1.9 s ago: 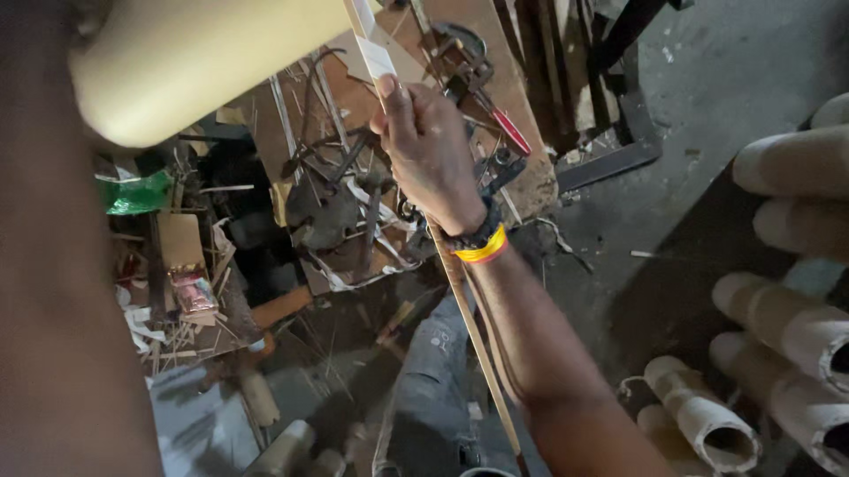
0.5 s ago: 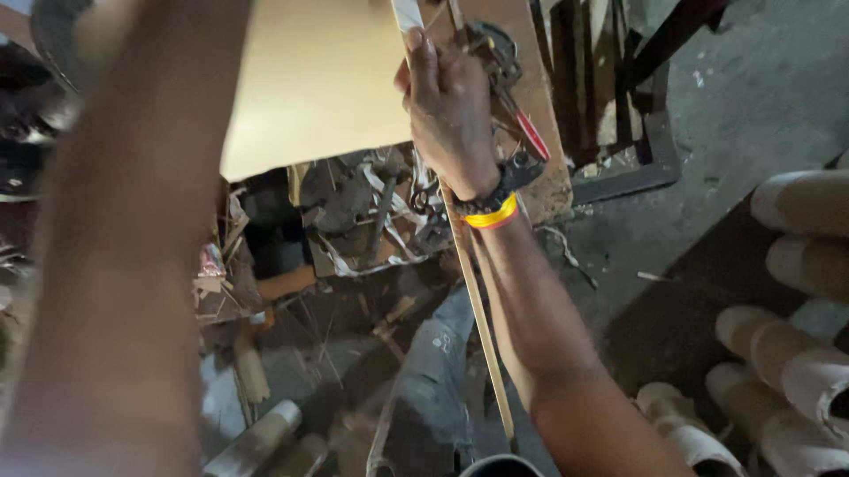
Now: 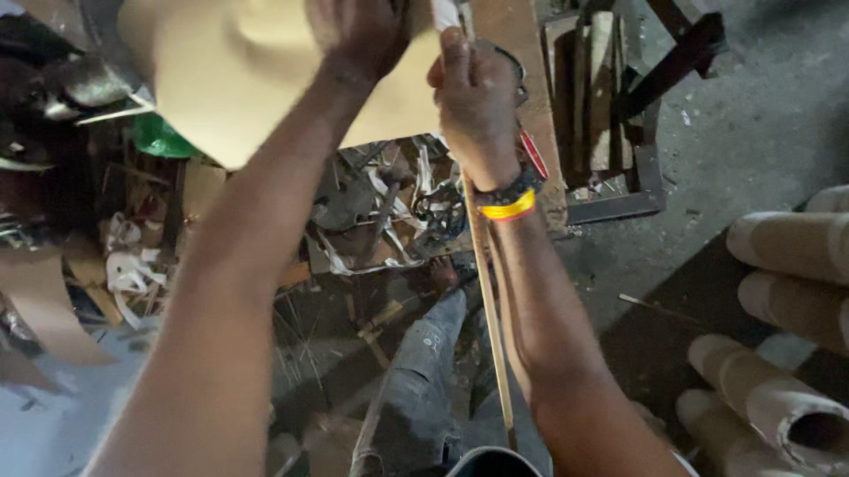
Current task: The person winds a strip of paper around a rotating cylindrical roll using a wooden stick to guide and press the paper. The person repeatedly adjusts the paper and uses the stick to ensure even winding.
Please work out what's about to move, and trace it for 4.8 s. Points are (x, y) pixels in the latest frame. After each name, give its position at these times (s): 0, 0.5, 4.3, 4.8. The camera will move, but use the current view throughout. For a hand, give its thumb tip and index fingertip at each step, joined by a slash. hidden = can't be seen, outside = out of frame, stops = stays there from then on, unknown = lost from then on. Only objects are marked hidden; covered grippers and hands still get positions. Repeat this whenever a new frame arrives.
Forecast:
long thin tan strip: (478, 238) (485, 202) (515, 183) (506, 163)
right hand: (465, 37)/(451, 80) (455, 13)/(451, 59) outside outside

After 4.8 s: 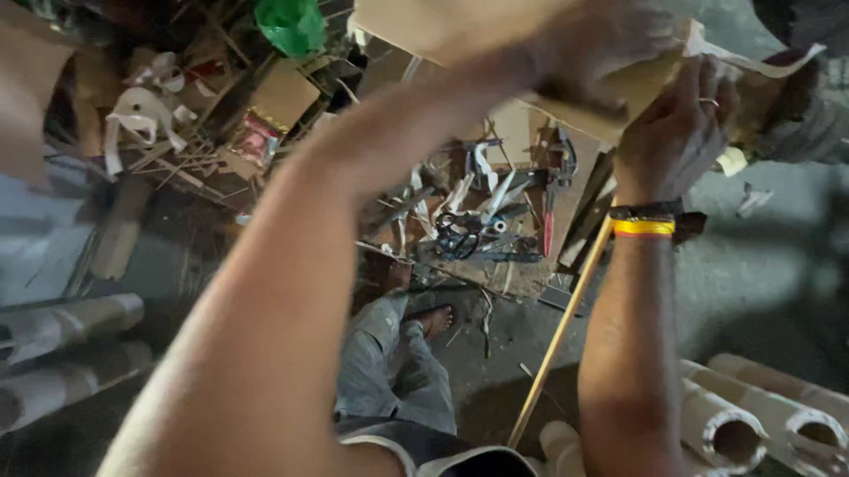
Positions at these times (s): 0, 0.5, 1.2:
long thin tan strip: (590, 265) (587, 271) (573, 277)

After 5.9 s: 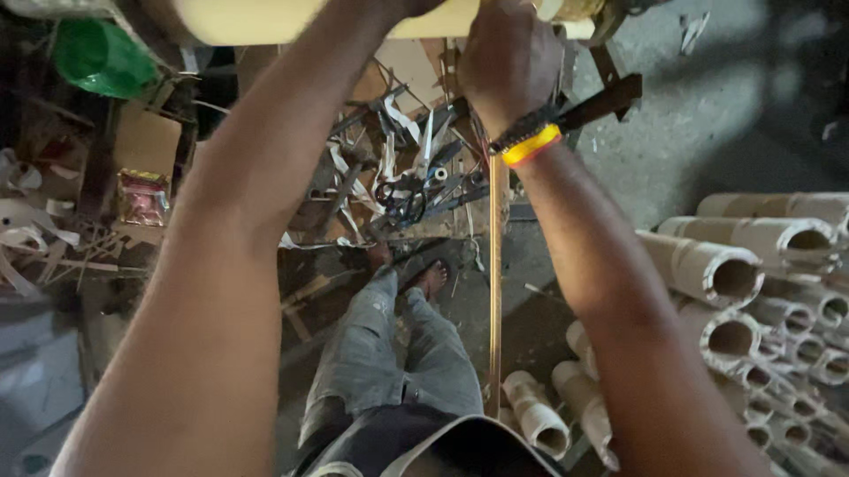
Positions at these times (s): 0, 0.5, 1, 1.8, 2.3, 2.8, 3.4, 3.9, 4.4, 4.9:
cylindrical roll wrapped in tan paper: (338, 16) outside outside outside stops
long thin tan strip: (496, 238) (494, 224) (499, 233) (498, 222) (500, 227) (511, 194) (519, 218) (481, 229) (479, 132) (469, 177)
flat dark stick tool: hidden hidden hidden hidden hidden hidden hidden hidden (329, 184) (445, 3)
right hand: (479, 17)/(485, 24) (487, 54)/(492, 64) (491, 51)/(491, 63) (494, 20)/(495, 38) (485, 29)/(492, 39) (487, 25)/(490, 33) (514, 63)/(509, 62) (479, 89)/(482, 109) (474, 114)/(472, 140) (474, 194)/(460, 220)

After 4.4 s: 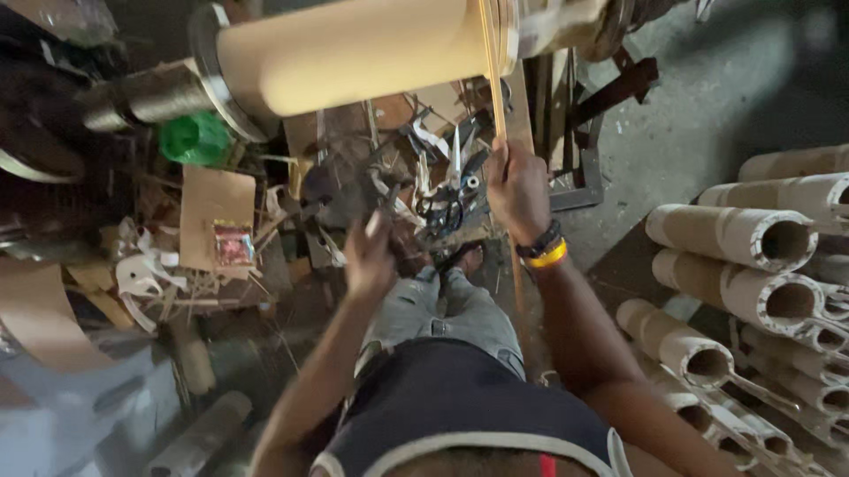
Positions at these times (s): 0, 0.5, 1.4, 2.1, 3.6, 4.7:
long thin tan strip: (504, 152) (494, 187) (499, 178) (500, 163) (479, 190) (437, 208)
flat dark stick tool: (379, 212) (459, 46) (437, 42) (468, 24) (434, 43) (409, 30)
left hand: (362, 217)/(384, 206) (452, 79)/(462, 87) (453, 66)/(471, 77) (464, 70)/(469, 83) (432, 82)/(446, 90) (411, 79)/(429, 96)
right hand: (497, 138)/(498, 159) (506, 204)/(497, 228) (503, 209)/(499, 233) (499, 195)/(496, 220) (489, 219)/(486, 236) (469, 246)/(464, 255)

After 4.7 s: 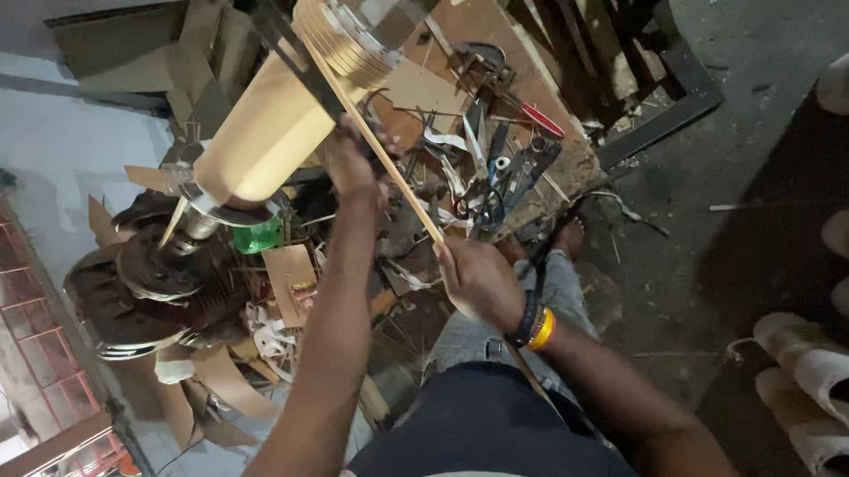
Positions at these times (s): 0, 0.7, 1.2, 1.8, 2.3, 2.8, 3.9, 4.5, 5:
long thin tan strip: (422, 216) (435, 212) (432, 206) (413, 190) (430, 178) (438, 188) stops
flat dark stick tool: (310, 77) (343, 95) (340, 75) (321, 50) (341, 62) (381, 195) hidden hidden hidden
left hand: (338, 114)/(364, 118) (360, 112)/(375, 108) (360, 108)/(384, 104) (347, 79)/(370, 82) (368, 85)/(389, 90) (393, 219)/(395, 219) (364, 82)/(361, 82) (379, 71)/(378, 76) (371, 56)/(375, 71)
right hand: (438, 248)/(446, 258) (438, 226)/(449, 237) (439, 224)/(454, 240) (428, 215)/(447, 228) (446, 194)/(459, 215) outside (373, 116)/(369, 101) (373, 86)/(366, 116) (347, 90)/(342, 71)

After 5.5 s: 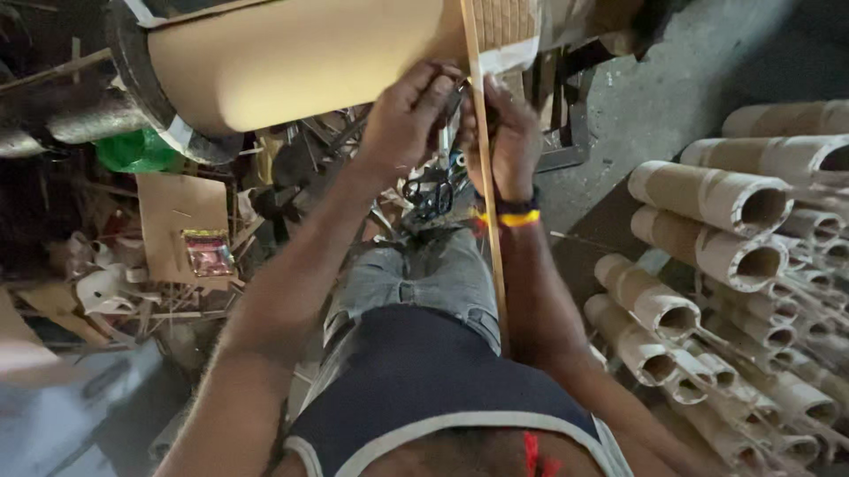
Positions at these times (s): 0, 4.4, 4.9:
cylindrical roll wrapped in tan paper: (338, 56) (355, 79) hidden
long thin tan strip: (488, 192) (509, 252) (502, 250)
right hand: (495, 80)/(478, 96) (472, 55)/(473, 55) (481, 92)/(482, 82)

